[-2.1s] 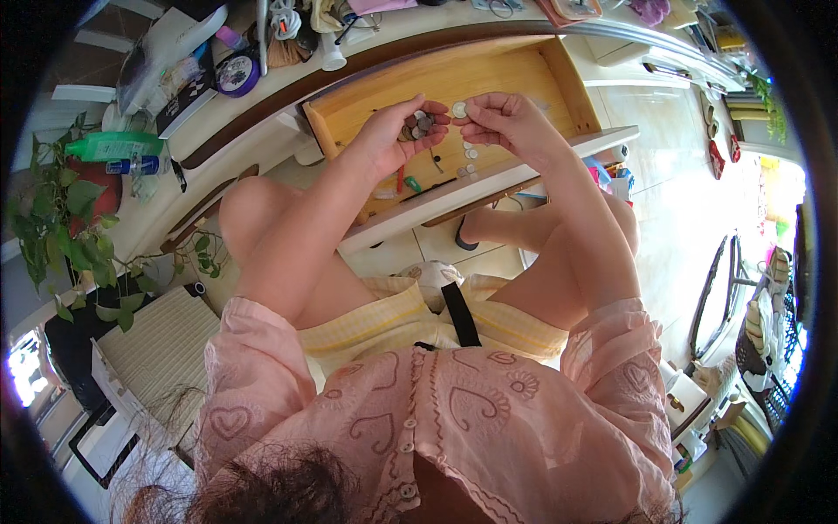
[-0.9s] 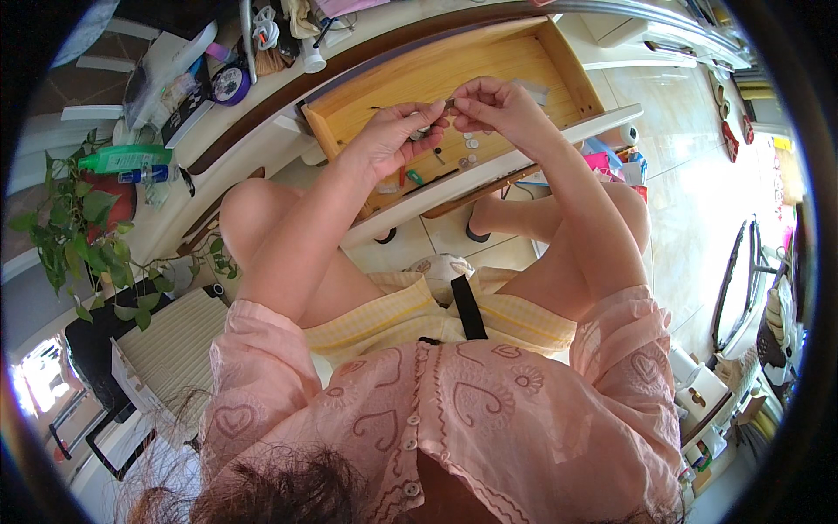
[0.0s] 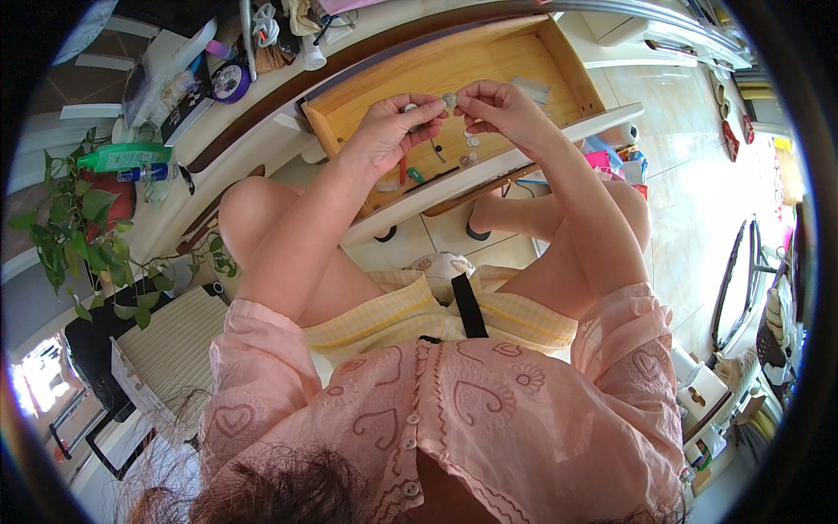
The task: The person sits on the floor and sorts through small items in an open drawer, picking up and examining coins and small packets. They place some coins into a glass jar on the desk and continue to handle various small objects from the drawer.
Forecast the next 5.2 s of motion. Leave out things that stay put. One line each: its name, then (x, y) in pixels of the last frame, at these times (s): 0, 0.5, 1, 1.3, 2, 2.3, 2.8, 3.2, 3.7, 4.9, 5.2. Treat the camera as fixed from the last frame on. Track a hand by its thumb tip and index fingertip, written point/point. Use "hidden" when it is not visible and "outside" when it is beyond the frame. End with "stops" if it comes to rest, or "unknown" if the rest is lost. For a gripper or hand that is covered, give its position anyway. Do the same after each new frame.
silver coin: (469, 134) (469, 134) (469, 134) (469, 134) (469, 134) (469, 134) hidden hidden hidden (432, 102) hidden
left hand: (437, 106)/(439, 104) (446, 116)/(449, 118) (438, 107)/(442, 109) (426, 94)/(442, 106) (400, 81)/(451, 109) (385, 85)/(432, 104) (378, 85)/(423, 98) (378, 84)/(425, 97) (380, 79)/(429, 92) (403, 82)/(437, 95) (416, 99)/(430, 98)
right hand: (463, 99)/(457, 103) (460, 100)/(458, 101) (463, 98)/(461, 104) (461, 97)/(461, 104) (439, 100)/(435, 93) (464, 96)/(463, 98) (474, 127)/(471, 116) (468, 126)/(468, 119) (459, 134)/(459, 128) (464, 117)/(465, 110) (479, 133)/(478, 124)

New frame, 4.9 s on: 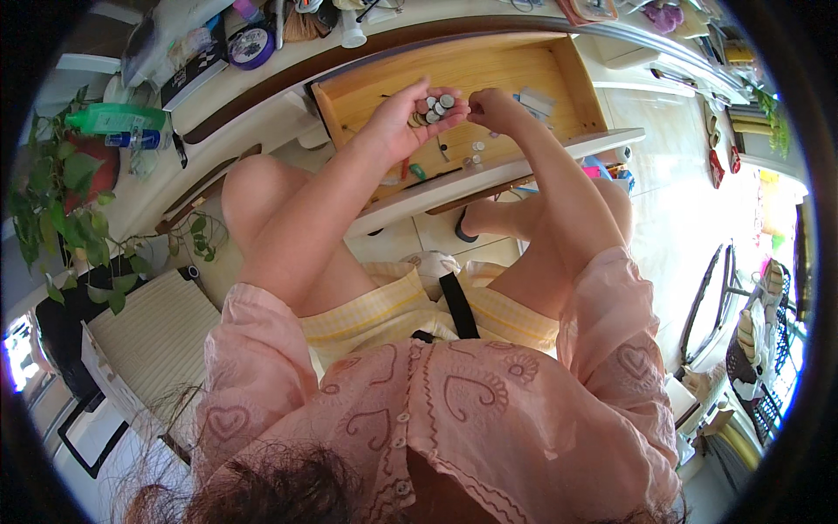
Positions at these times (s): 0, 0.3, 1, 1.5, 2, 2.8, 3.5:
silver coin: (478, 145) (478, 145) (478, 145) (478, 145) (478, 145) (465, 118) (452, 95)
left hand: (424, 77)/(455, 95) (435, 95)/(448, 96) (439, 88)/(451, 88) (423, 80)/(445, 93) (424, 85)/(446, 97) (428, 87)/(439, 92) (415, 81)/(438, 94)
right hand: (471, 119)/(472, 113) (481, 136)/(481, 127) (481, 151)/(484, 142) (460, 88)/(465, 89) (469, 107)/(477, 104) (473, 146)/(475, 138) (454, 97)/(460, 95)

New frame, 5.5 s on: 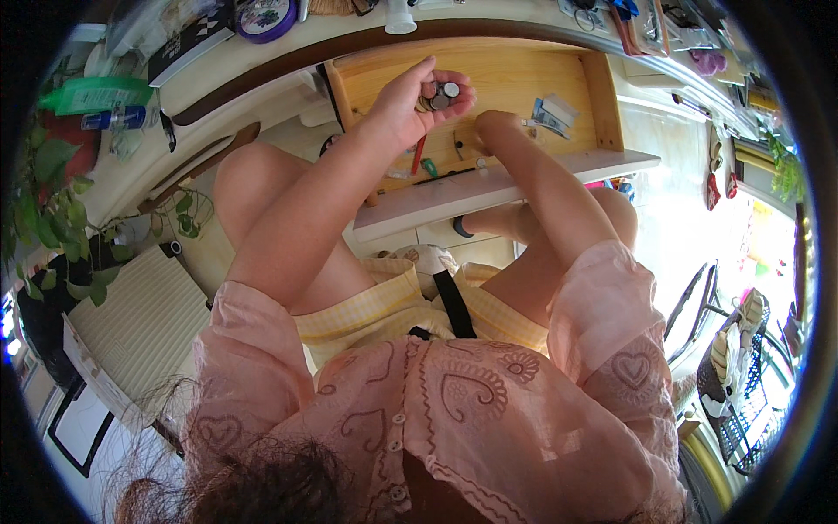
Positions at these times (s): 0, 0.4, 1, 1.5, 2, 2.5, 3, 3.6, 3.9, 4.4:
handful of mixed coins: (439, 97) (417, 77) (420, 94) (422, 88) (424, 92) (428, 92) (438, 98) (440, 101) (429, 101) (432, 99)
left hand: (428, 59)/(460, 80) (408, 46)/(439, 60) (410, 60)/(442, 78) (416, 55)/(447, 73) (418, 58)/(448, 77) (422, 58)/(452, 78) (434, 64)/(461, 84) (432, 69)/(460, 87) (424, 68)/(452, 86) (426, 65)/(454, 85)
right hand: (490, 152)/(489, 138) (484, 150)/(485, 138) (467, 143)/(463, 134) (467, 142)/(462, 138) (463, 131)/(463, 127) (464, 132)/(464, 132) (493, 79)/(496, 85) (477, 120)/(481, 118) (480, 145)/(480, 148) (484, 151)/(485, 150)

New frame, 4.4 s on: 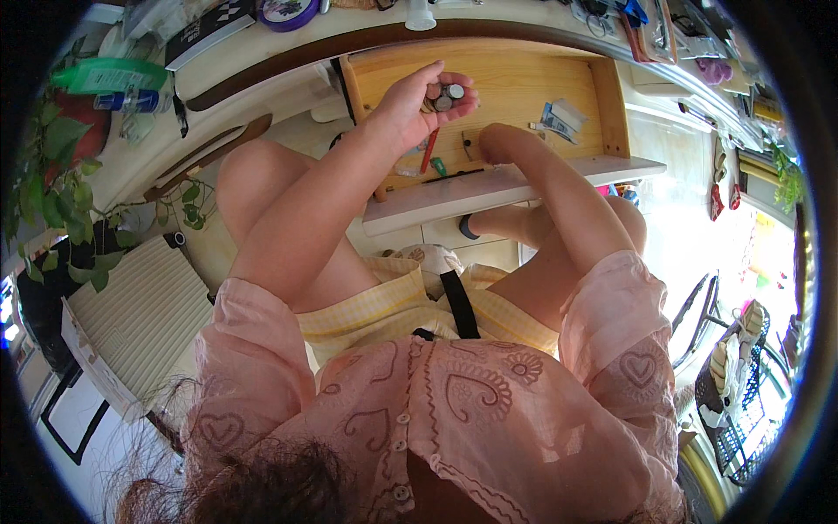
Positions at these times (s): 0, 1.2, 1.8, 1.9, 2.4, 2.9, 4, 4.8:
handful of mixed coins: (443, 97) (442, 98) (464, 129) (469, 128) (451, 131) (445, 131) (443, 138) (454, 140)
left hand: (438, 64)/(465, 84) (436, 65)/(464, 86) (471, 109)/(487, 112) (481, 123)/(492, 116) (464, 124)/(471, 114) (452, 103)/(470, 103) (474, 130)/(469, 123) (464, 119)/(479, 124)
right hand: (491, 153)/(492, 151) (480, 107)/(486, 104) (530, 100)/(519, 92) (526, 109)/(506, 100) (491, 119)/(457, 119) (481, 134)/(496, 111) (526, 117)/(489, 114) (513, 119)/(499, 115)

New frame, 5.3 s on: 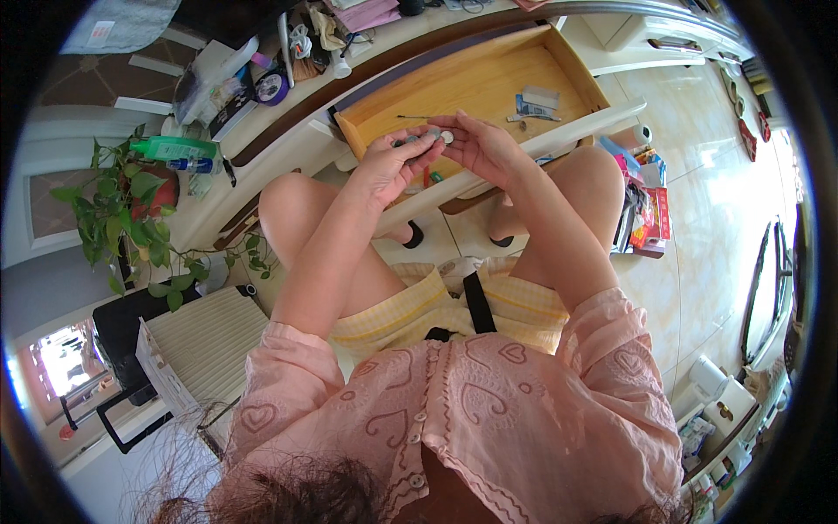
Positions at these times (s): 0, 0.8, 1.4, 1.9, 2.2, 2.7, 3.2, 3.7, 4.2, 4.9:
handful of mixed coins: (411, 143) (412, 141) (412, 141) (414, 150) (420, 156) (421, 158) (415, 155) (419, 161) (419, 146) (420, 149)
right hand: (461, 112)/(434, 122) (455, 118)/(441, 120) (460, 115)/(441, 121) (436, 135)/(425, 135) (441, 134)/(431, 133) (442, 138)/(438, 144) (463, 116)/(451, 120) (460, 112)/(432, 128) (468, 108)/(438, 122) (457, 115)/(431, 130)

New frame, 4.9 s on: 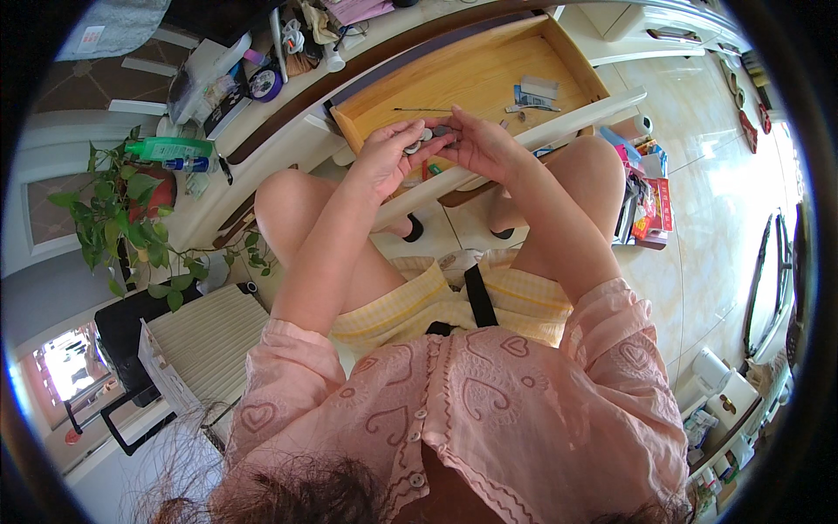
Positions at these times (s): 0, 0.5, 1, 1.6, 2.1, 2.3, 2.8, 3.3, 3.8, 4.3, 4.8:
left hand: (420, 120)/(435, 125) (417, 117)/(433, 119) (424, 128)/(434, 129) (429, 131)/(438, 133) (426, 127)/(429, 135) (427, 127)/(427, 136) (415, 117)/(438, 126) (426, 129)/(434, 128) (428, 132)/(432, 130) (426, 131)/(427, 134) (397, 105)/(437, 118)
right hand: (454, 106)/(428, 122) (452, 111)/(440, 112) (453, 109)/(433, 120) (446, 118)/(432, 121) (457, 107)/(430, 119) (454, 108)/(428, 122) (459, 108)/(437, 118) (453, 111)/(435, 120) (444, 118)/(425, 126) (439, 123)/(423, 132) (465, 102)/(449, 109)

